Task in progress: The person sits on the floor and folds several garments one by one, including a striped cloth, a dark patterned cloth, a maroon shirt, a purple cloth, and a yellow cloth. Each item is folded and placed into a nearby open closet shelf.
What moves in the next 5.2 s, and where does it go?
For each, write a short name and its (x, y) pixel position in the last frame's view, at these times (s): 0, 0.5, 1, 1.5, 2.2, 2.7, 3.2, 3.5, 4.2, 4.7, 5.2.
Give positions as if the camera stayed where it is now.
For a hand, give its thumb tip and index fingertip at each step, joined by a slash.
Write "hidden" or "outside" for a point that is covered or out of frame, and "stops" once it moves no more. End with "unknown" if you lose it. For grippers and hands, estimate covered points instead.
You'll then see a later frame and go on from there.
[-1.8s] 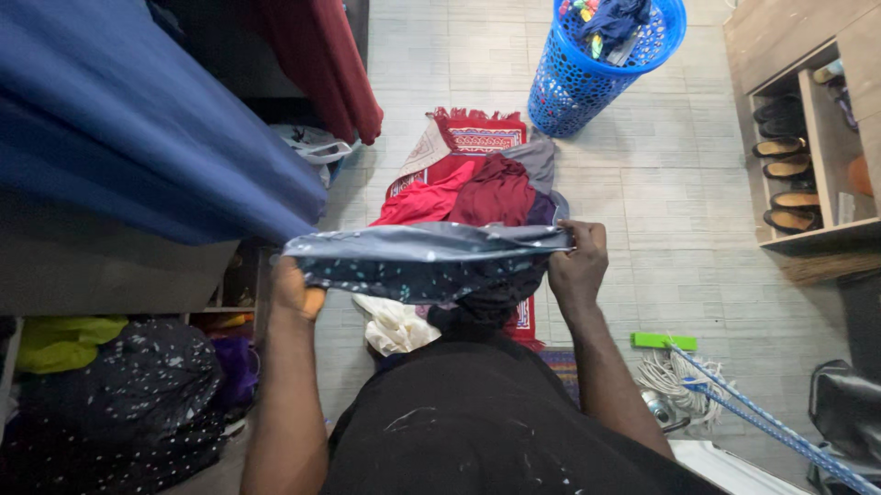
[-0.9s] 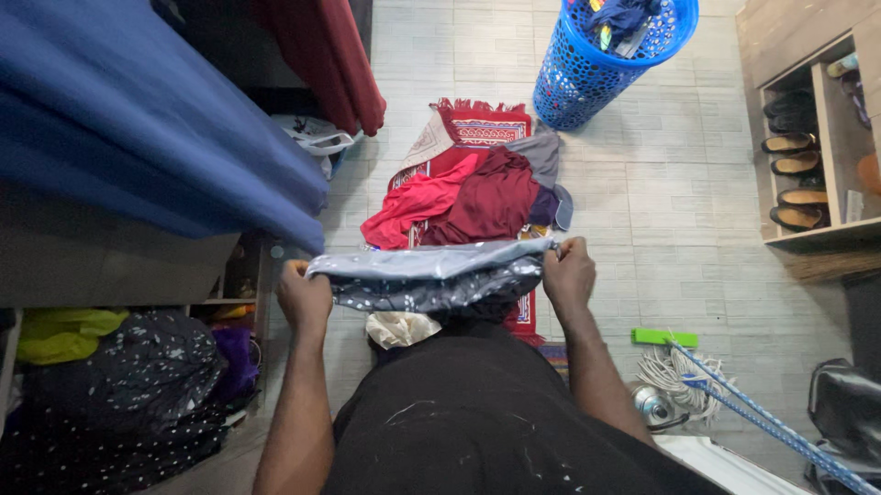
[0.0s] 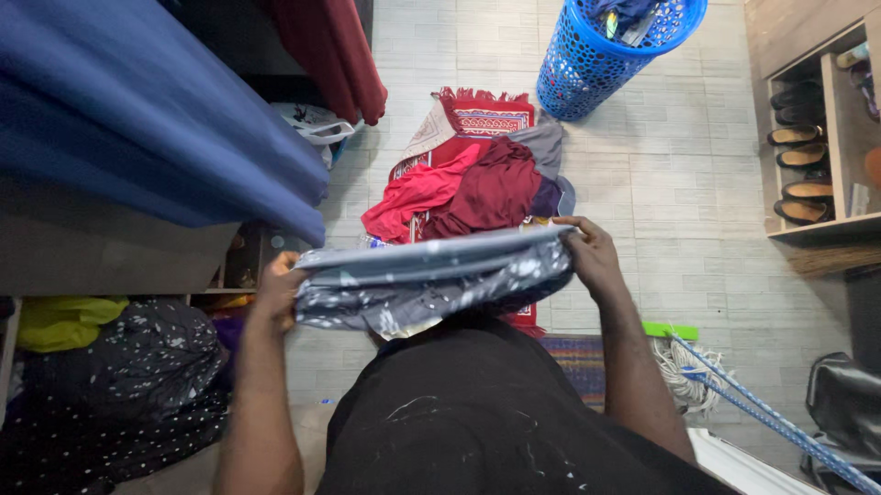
dark grey patterned cloth: (434, 278) (438, 266) (451, 230) (469, 258) (461, 257) (462, 247) (449, 275) (466, 265) (455, 248) (451, 252) (447, 254)
left hand: (320, 265)/(315, 258) (303, 278)/(309, 266) (430, 250)/(428, 253) (423, 248)/(428, 227) (450, 240)/(457, 216) (454, 273)/(435, 205) (446, 250)/(445, 232) (451, 283)/(441, 214) (422, 223)/(390, 202) (425, 226)/(429, 216) (403, 220)/(405, 206)
right hand: (560, 238)/(553, 224) (581, 239)/(574, 230) (478, 256)/(484, 237) (530, 242)/(511, 217) (473, 230)/(482, 206) (468, 245)/(466, 222) (466, 276)/(470, 224) (486, 227)/(477, 228) (474, 242)/(476, 216) (481, 231)/(493, 211) (471, 247)/(459, 220)

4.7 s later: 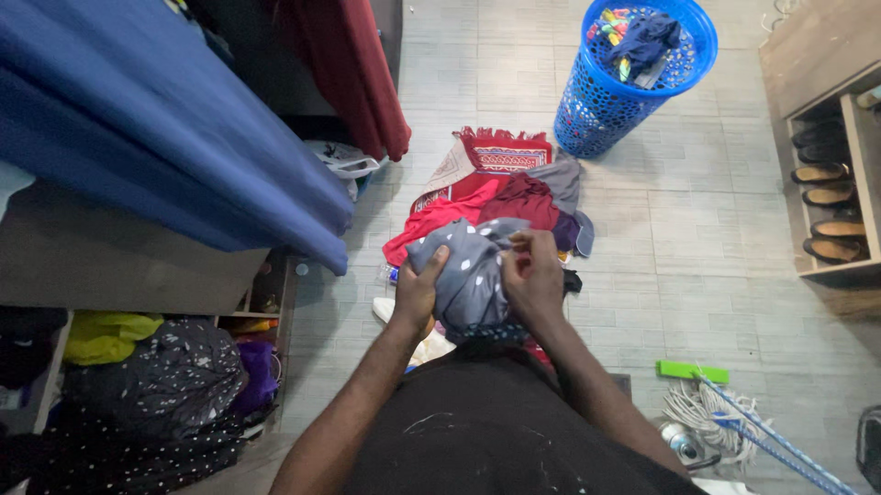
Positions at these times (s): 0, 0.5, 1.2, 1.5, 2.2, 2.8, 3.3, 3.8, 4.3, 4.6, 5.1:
dark grey patterned cloth: (468, 275) (464, 278) (470, 281) (438, 264) (265, 345) outside hidden hidden hidden hidden hidden
left hand: (443, 250)/(447, 240) (423, 243)/(424, 231) (437, 253)/(448, 242) (416, 251)/(416, 243) (225, 391)/(242, 351) outside outside (192, 360)/(141, 344) (428, 348)/(414, 313) (447, 372)/(432, 345) (438, 401)/(423, 381)
right hand: (497, 256)/(509, 237) (487, 271)/(476, 245) (482, 268)/(473, 243) (491, 251)/(482, 238) (284, 334)/(285, 332) outside unknown

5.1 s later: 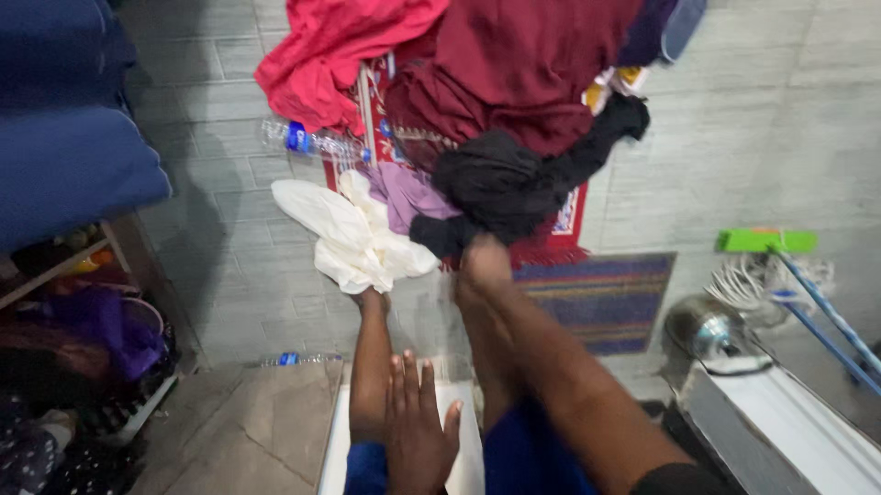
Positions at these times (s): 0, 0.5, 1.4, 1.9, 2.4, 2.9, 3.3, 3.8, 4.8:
maroon embroidered garment: (516, 69) (525, 73) outside hidden hidden hidden hidden hidden outside
left hand: (459, 406)/(424, 364) (455, 379)/(423, 352) (469, 421)/(470, 379) unknown
right hand: (463, 237)/(469, 226) (438, 164)/(445, 150) outside unknown

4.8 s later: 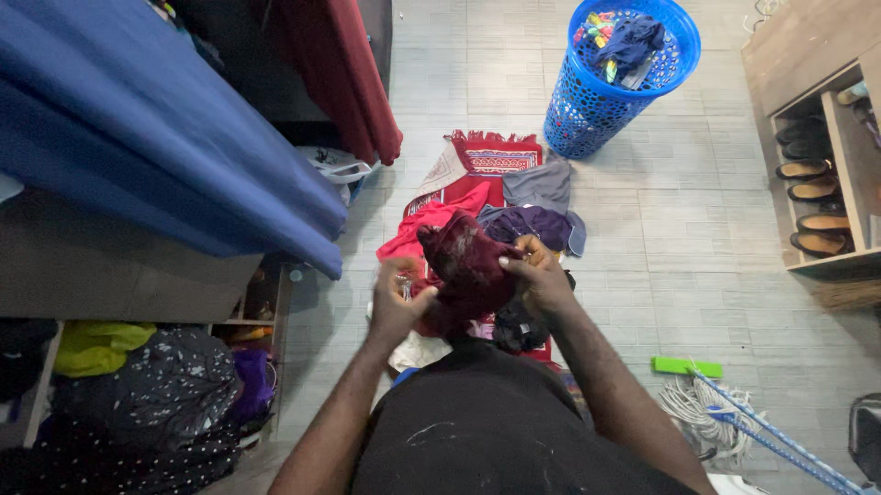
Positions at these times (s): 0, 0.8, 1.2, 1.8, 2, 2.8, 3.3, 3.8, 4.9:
maroon embroidered garment: (468, 268) (463, 287) (501, 283) (463, 291) (461, 287) (461, 296) (470, 280) (459, 285) (464, 268)
left hand: (442, 296)/(420, 253) (410, 275)/(441, 239) (440, 307)/(459, 280) (429, 266)/(433, 246) (439, 263)/(444, 249) (437, 259)/(452, 267) (425, 247)/(401, 235) (413, 253)/(464, 251) (408, 254)/(447, 254)
right hand: (502, 262)/(513, 250) (528, 297)/(521, 276) (499, 278)/(497, 257) (527, 266)/(515, 243) (511, 280)/(488, 258) (486, 273)/(499, 238) (498, 250)/(486, 241) (466, 258)/(459, 251) (464, 267)/(464, 234)

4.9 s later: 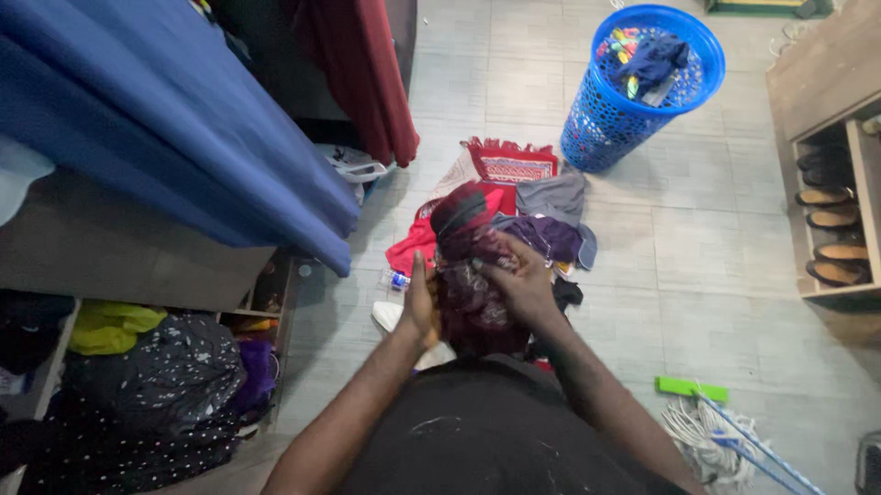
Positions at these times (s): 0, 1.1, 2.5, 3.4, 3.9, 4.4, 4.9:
maroon embroidered garment: (475, 272) (464, 279) (453, 279) (476, 257) (456, 274) (452, 257) (453, 279)
left hand: (419, 256)/(457, 258) (421, 248)/(471, 245) (394, 243)/(458, 233) (402, 246)/(428, 258) (396, 236)/(456, 222) (408, 246)/(446, 228) (416, 255)/(471, 250)
right hand: (475, 271)/(476, 238) (477, 274)/(468, 248) (476, 253)/(463, 254) (500, 262)/(509, 217) (476, 253)/(460, 251) (452, 293)/(466, 241) (467, 256)/(468, 239)

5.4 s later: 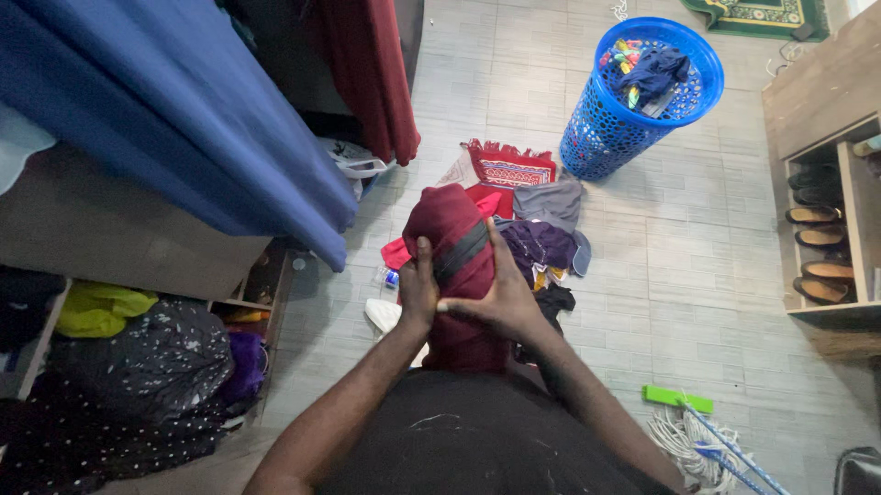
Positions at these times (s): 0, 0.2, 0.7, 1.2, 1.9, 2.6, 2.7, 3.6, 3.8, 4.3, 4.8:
maroon embroidered garment: (457, 268) (464, 279) (449, 287) (449, 272) (441, 263) (439, 273) (441, 280) (437, 279) (425, 305) (406, 282) (448, 263)
left hand: (423, 238)/(436, 272) (426, 246)/(423, 268) (395, 240)/(463, 236) (431, 244)/(461, 246) (427, 247)/(422, 225) (392, 260)/(428, 247) (396, 261)/(429, 252) (390, 269)/(414, 280) (394, 265)/(419, 272) (355, 260)/(371, 244) (459, 312)/(469, 286)
right hand: (450, 306)/(489, 224) (471, 291)/(486, 236) (469, 258)/(463, 246) (457, 292)/(478, 239) (488, 272)/(506, 256) (508, 251)/(463, 255) (505, 253)/(464, 254) (462, 301)/(458, 252) (465, 312)/(450, 267) (479, 302)/(473, 277) (484, 249)/(455, 247)

